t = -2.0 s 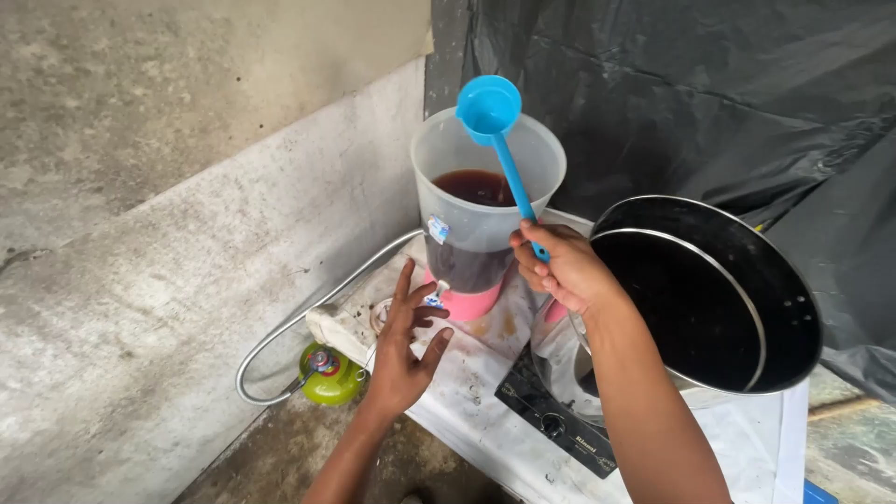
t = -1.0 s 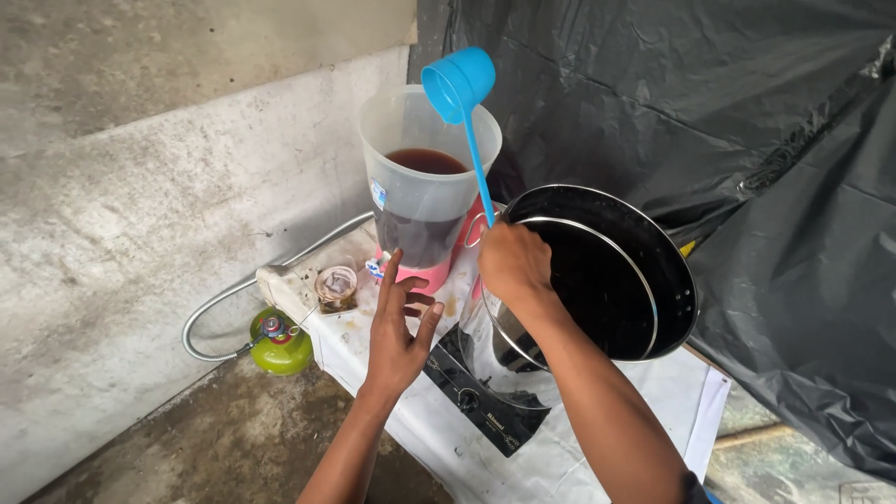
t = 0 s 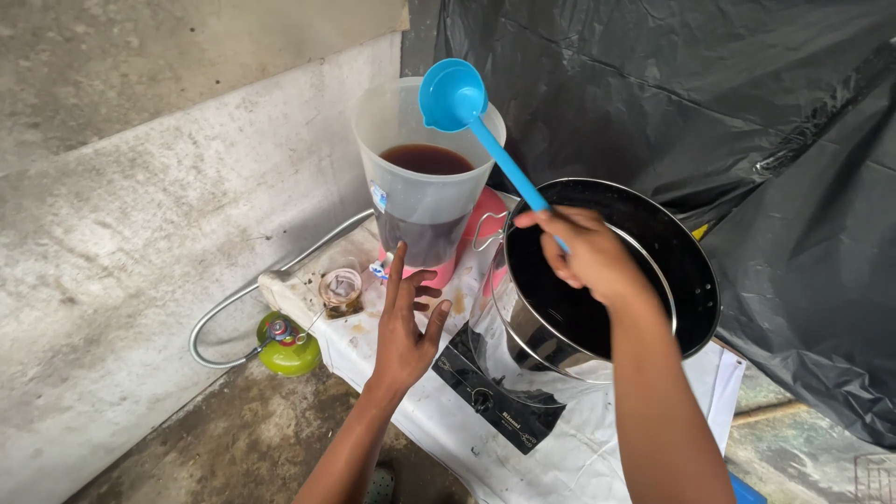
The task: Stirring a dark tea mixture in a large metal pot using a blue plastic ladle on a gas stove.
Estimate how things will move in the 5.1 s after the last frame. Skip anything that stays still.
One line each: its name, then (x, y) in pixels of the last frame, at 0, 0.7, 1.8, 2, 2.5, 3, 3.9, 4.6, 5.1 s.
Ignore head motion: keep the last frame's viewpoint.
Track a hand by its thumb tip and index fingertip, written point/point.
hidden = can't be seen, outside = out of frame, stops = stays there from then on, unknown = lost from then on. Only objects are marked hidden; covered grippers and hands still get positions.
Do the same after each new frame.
blue plastic ladle: (490, 143) (655, 287) (581, 258) (589, 261) (606, 305) (577, 269) (603, 296) (559, 262) (578, 258)
left hand: (448, 300)/(434, 277) (533, 241)/(533, 221) (571, 203)/(551, 198) (568, 202)/(549, 198) (490, 183)/(488, 197) (493, 199)/(482, 228) (495, 199)/(481, 214) stops
right hand: (543, 214)/(523, 226) (732, 394)/(691, 409) (594, 222)/(596, 217) (595, 226)/(604, 226) (609, 233)/(624, 232) (603, 219)/(597, 222) (615, 233)/(616, 250) (592, 224)/(596, 225) (609, 235)/(612, 233)

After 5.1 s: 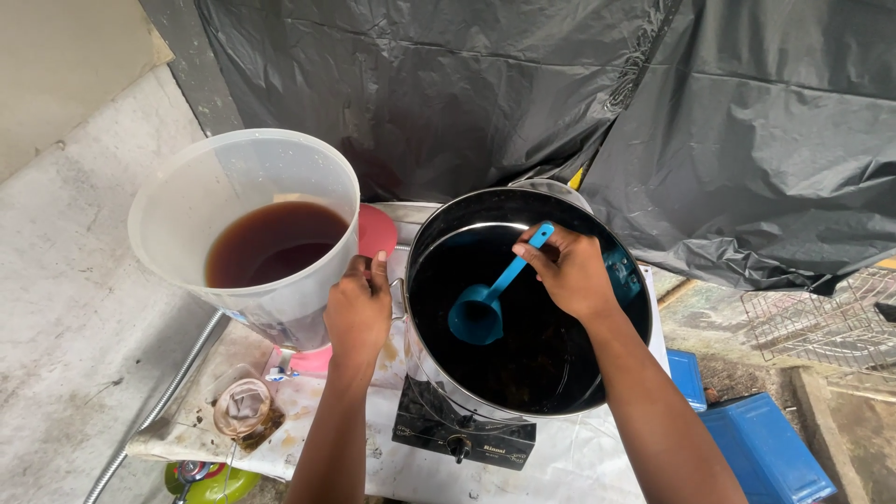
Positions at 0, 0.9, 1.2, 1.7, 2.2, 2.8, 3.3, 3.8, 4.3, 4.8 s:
blue plastic ladle: (498, 286) (532, 325) (500, 321) (492, 296) (526, 284) (511, 278) (507, 288) (477, 321) (478, 299) (524, 284)
right hand: (519, 249)/(522, 245) (532, 246)/(537, 255) (516, 250)/(517, 261) (516, 251)/(521, 252) (536, 239)/(548, 244) (480, 300)/(488, 299) (469, 325)/(498, 324) (480, 290)/(480, 290) (511, 253)/(515, 256) (529, 242)/(545, 251)

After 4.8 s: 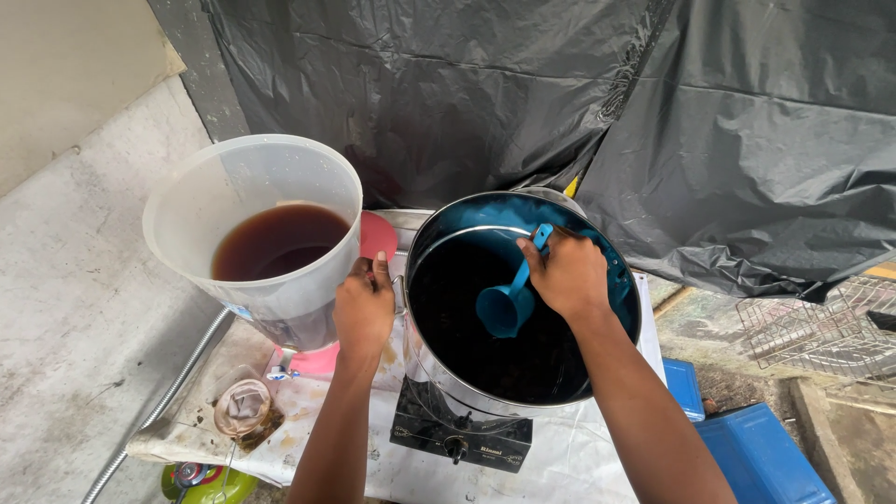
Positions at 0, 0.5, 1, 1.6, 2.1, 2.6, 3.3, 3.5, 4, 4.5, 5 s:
blue plastic ladle: (519, 281) (530, 318) (497, 314) (483, 290) (507, 279) (538, 294) (508, 317) (495, 315) (488, 291) (521, 288) (536, 311)
right hand: (524, 241)/(540, 250) (519, 242)/(541, 257) (505, 250)/(514, 250) (521, 248)/(546, 244) (540, 240)/(576, 242) (556, 247)/(573, 234) (520, 242)/(524, 264) (516, 241)/(518, 260) (518, 241)/(520, 253) (546, 237)/(558, 254) (548, 236)/(559, 270)

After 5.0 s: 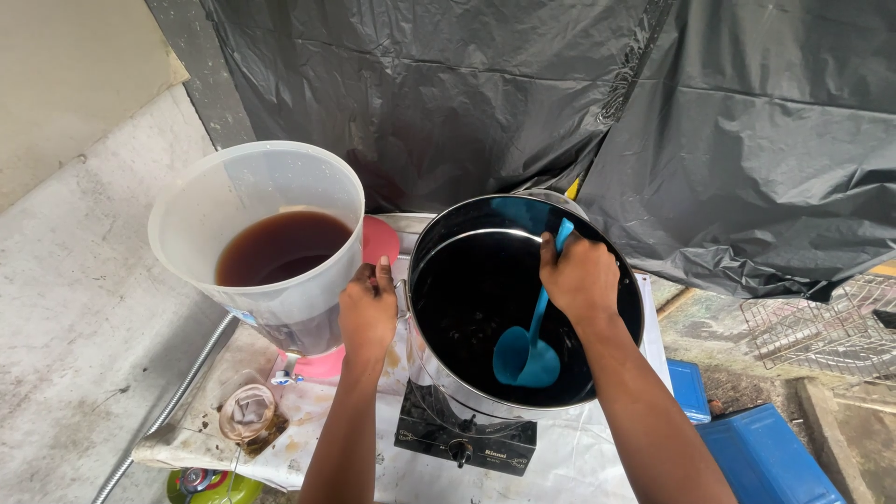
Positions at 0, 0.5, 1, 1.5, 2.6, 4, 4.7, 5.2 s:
blue plastic ladle: (539, 314) (496, 318) (487, 298) (513, 290) (518, 322) (518, 284) (534, 295) (526, 308)
right hand: (550, 238)/(562, 272) (516, 249)/(518, 264) (523, 245)/(544, 249) (552, 234)/(574, 242) (538, 246)/(543, 265) (538, 243)/(549, 248) (544, 244)/(555, 256) (531, 247)/(540, 257)

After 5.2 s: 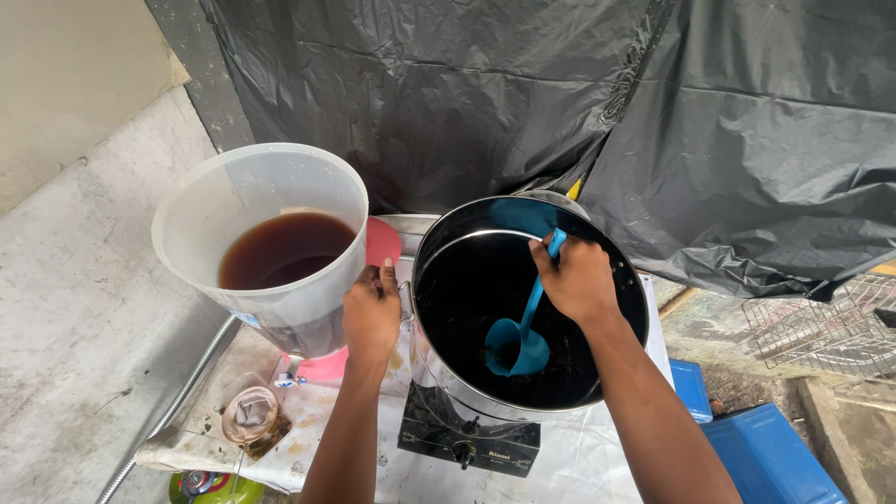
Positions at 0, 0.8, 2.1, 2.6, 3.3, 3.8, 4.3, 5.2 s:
blue plastic ladle: (531, 308) (511, 284) (492, 305) (494, 325) (497, 305) (533, 302) (535, 324) (497, 310)
right hand: (535, 247)/(544, 257) (478, 301)/(490, 309) (536, 248)/(554, 217) (541, 306)/(546, 290) (563, 307)/(567, 306) (588, 310)/(583, 315) (594, 313)/(586, 319) (558, 309)/(560, 309)

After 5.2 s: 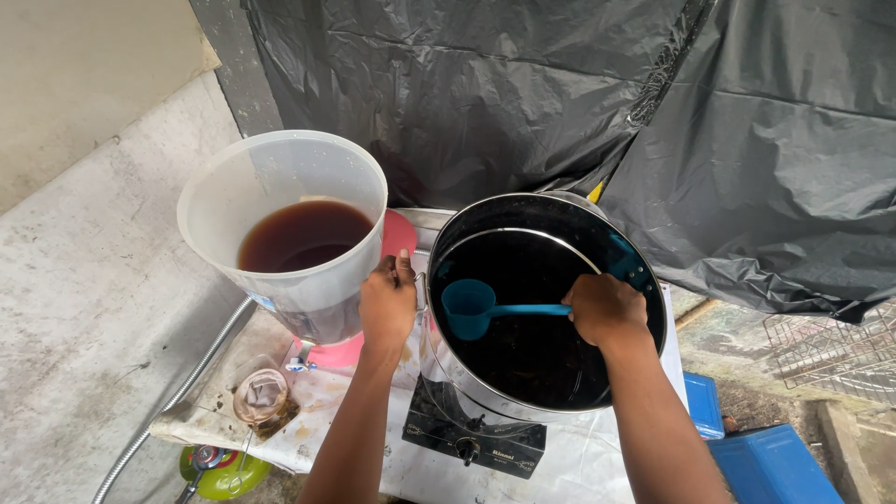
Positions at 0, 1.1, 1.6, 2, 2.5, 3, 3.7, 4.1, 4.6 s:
blue plastic ladle: (512, 309) (539, 311) (514, 299) (544, 299) (555, 314) (504, 324) (541, 300) (572, 323) (555, 354)
right hand: (575, 311)/(577, 312) (608, 308)/(602, 316) (576, 301)/(574, 298) (603, 306)/(602, 310) (600, 316)/(597, 321) (566, 317)/(563, 318) (592, 306)/(590, 311) (625, 319)/(620, 325) (622, 341)/(620, 346)

